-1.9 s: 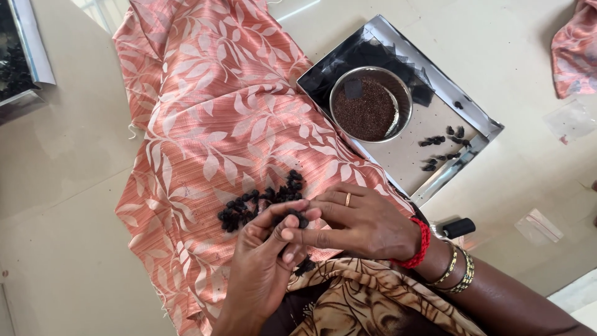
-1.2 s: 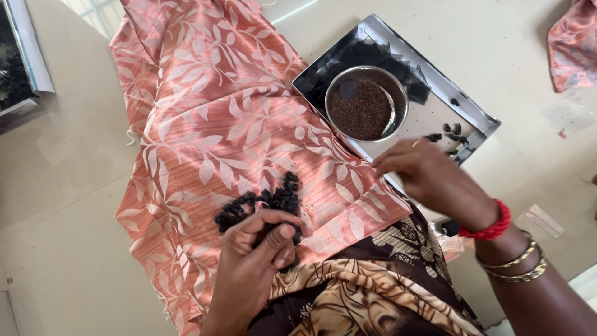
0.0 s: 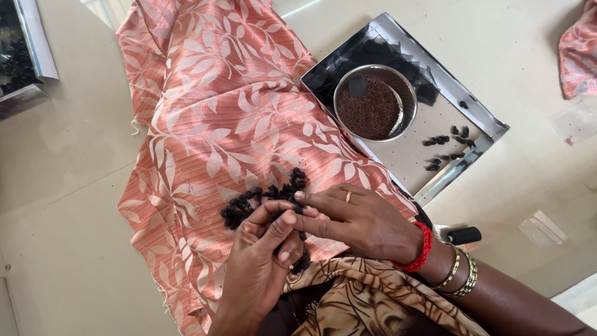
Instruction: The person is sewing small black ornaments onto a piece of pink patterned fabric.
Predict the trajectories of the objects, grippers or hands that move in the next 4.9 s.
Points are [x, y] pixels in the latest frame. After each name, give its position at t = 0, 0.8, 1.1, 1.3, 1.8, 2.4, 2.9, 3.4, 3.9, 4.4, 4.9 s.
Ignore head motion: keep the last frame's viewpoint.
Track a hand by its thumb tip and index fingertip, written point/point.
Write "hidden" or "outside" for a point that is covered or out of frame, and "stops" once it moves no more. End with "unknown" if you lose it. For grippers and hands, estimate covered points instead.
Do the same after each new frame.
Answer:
black ornament garland: [275, 200] [279, 206] [280, 208] [276, 203] [287, 201] [277, 189] [277, 189] [284, 188] [285, 189] [287, 196] [278, 190]
small black fabric bud: [433, 167] [433, 167] [433, 167] [433, 167] [429, 165] [355, 199] [325, 199] [322, 210] [332, 208] [338, 221] [319, 199]
left hand: [286, 216]/[289, 210] [291, 224]/[300, 218] [289, 243]/[290, 234] [299, 226]/[292, 221] [330, 231]/[329, 228] [318, 196]/[327, 193] [321, 206]/[324, 199] [311, 208]/[314, 203] [319, 212]/[325, 207] [326, 217]/[333, 215] [312, 202]/[313, 200]
right hand: [329, 229]/[290, 215] [366, 217]/[341, 224] [441, 187]/[419, 182] [477, 186]/[444, 183] [439, 161]/[432, 160] [364, 198]/[359, 191] [338, 201]/[331, 195] [336, 220]/[321, 208] [340, 233]/[326, 242] [355, 176]/[340, 173] [378, 230]/[379, 241]

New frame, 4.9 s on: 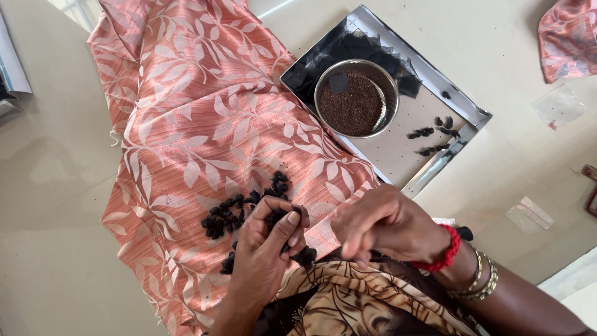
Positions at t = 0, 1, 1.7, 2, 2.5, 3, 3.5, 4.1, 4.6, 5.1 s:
black ornament garland: [254, 205] [250, 219] [254, 215] [254, 211] [254, 214] [255, 210] [257, 208] [256, 215] [254, 208] [244, 211]
small black fabric bud: [298, 212] [298, 244] [298, 245] [291, 240] [281, 253] hidden hidden [310, 247] hidden hidden
left hand: [290, 216]/[292, 213] [289, 243]/[292, 244] [284, 239]/[289, 237] [279, 236]/[284, 234] [265, 247]/[273, 246] [271, 239]/[275, 239] [275, 224]/[277, 218] [292, 243]/[300, 240] [288, 234]/[290, 236] [284, 226]/[288, 222]
right hand: [355, 244]/[356, 256] [366, 159]/[358, 164] [310, 244]/[297, 245] [319, 212]/[295, 183] [323, 217]/[311, 230] [340, 214]/[338, 230] [326, 255]/[309, 265] [325, 209]/[302, 210] [326, 202]/[329, 211] [298, 261]/[259, 208]

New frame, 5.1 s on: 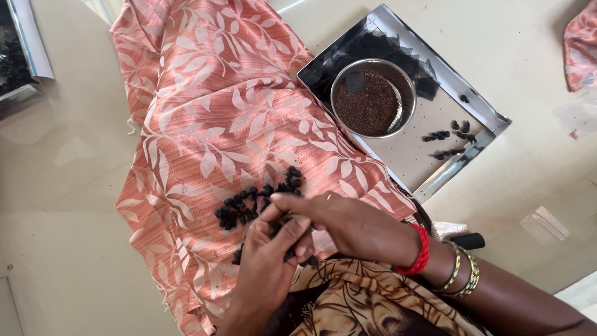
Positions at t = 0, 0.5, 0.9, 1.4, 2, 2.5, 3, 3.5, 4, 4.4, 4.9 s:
black ornament garland: [261, 201] [272, 201] [275, 199] [282, 205] [272, 224] [252, 225] [233, 230] [231, 229] [257, 217] [256, 214] [255, 223]
left hand: [300, 218]/[304, 214] [281, 220]/[289, 218] [279, 218]/[286, 216] [269, 213]/[269, 211] [243, 211]/[250, 208] [226, 205]/[233, 199] [240, 207]/[249, 202] [169, 206]/[176, 200] [270, 214]/[279, 212] [251, 207]/[256, 200] [254, 206]/[259, 198]
right hand: [312, 252]/[277, 198] [388, 205]/[351, 197] [429, 152]/[415, 167] [345, 260]/[329, 259] [354, 190]/[339, 157] [327, 236]/[316, 248] [258, 219]/[239, 197] [502, 189]/[479, 184] [384, 173]/[365, 146] [329, 243]/[314, 245] [297, 231]/[287, 242]

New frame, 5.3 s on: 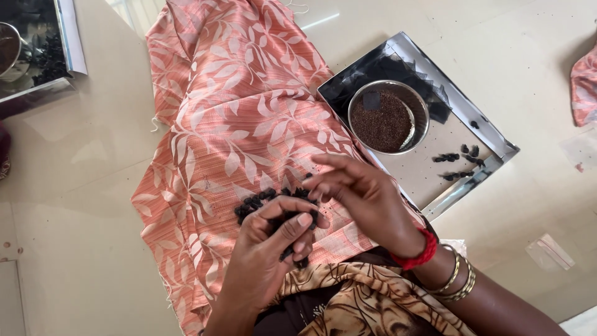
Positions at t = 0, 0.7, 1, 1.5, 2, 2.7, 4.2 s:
black ornament garland: [278, 203] [283, 200] [289, 202] [296, 206] [289, 211] [283, 209] [291, 207]
left hand: [302, 216]/[312, 211] [288, 219]/[293, 214] [307, 226]/[315, 221] [281, 217]/[287, 213] [297, 218]/[299, 217] [303, 223]/[305, 214] [307, 236]/[312, 229]
right hand: [328, 186]/[316, 156] [355, 211]/[325, 214] [373, 199]/[366, 213] [436, 190]/[447, 208] [325, 233]/[308, 234] [382, 222]/[377, 227] [346, 234]/[321, 231]

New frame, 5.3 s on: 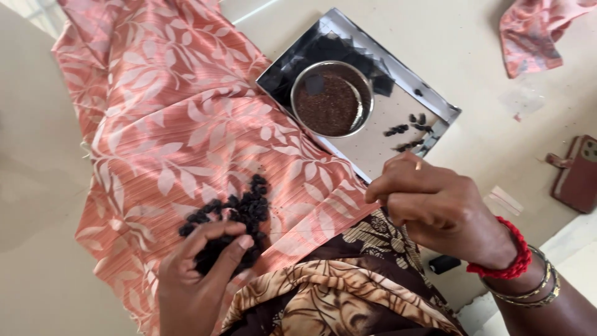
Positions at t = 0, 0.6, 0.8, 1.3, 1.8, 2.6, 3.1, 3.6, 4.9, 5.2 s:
black ornament garland: [235, 217] [230, 219] [232, 219] [221, 214] [222, 213] [222, 208] [220, 208] [220, 209] stops
small black fabric bud: [401, 129] [401, 129] [391, 126] [348, 131] [185, 237] [213, 213] [203, 221] [200, 216] [229, 221] [243, 227]
left hand: [243, 242]/[242, 233] [281, 247]/[280, 245] [283, 247]/[278, 250] [255, 225]/[264, 225] [262, 220]/[270, 212] [262, 212]/[268, 206] [260, 213]/[266, 208] [253, 215]/[257, 209] [251, 225]/[252, 219] [255, 231]/[263, 224]
right hand: [392, 210]/[404, 217] [399, 132]/[395, 130] [399, 134]/[391, 128] [367, 136]/[367, 131] [282, 212]/[274, 201] [278, 209]/[271, 204] [275, 206]/[271, 201] [280, 225]/[255, 204] [293, 208]/[287, 223] [289, 238]/[272, 240]

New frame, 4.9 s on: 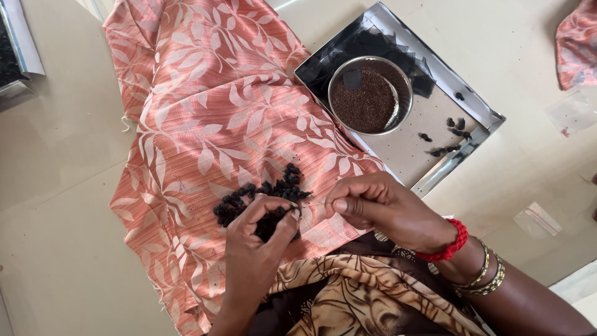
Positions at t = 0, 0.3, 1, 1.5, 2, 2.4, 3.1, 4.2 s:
small black fabric bud: [297, 209] [316, 217] [314, 208] [307, 215] [317, 215] [309, 223] hidden hidden
left hand: [292, 216]/[293, 212] [299, 223]/[306, 217] [301, 218]/[308, 210] [299, 215]/[300, 211] [303, 223]/[308, 217] [300, 218]/[302, 225] [283, 212]/[288, 209] [283, 214]/[282, 215]
right hand: [337, 205]/[329, 219] [327, 234]/[310, 234] [331, 245]/[316, 253] [338, 199]/[333, 208] [325, 243]/[313, 250] [337, 202]/[336, 215] [330, 217]/[297, 199] [337, 250]/[324, 256]

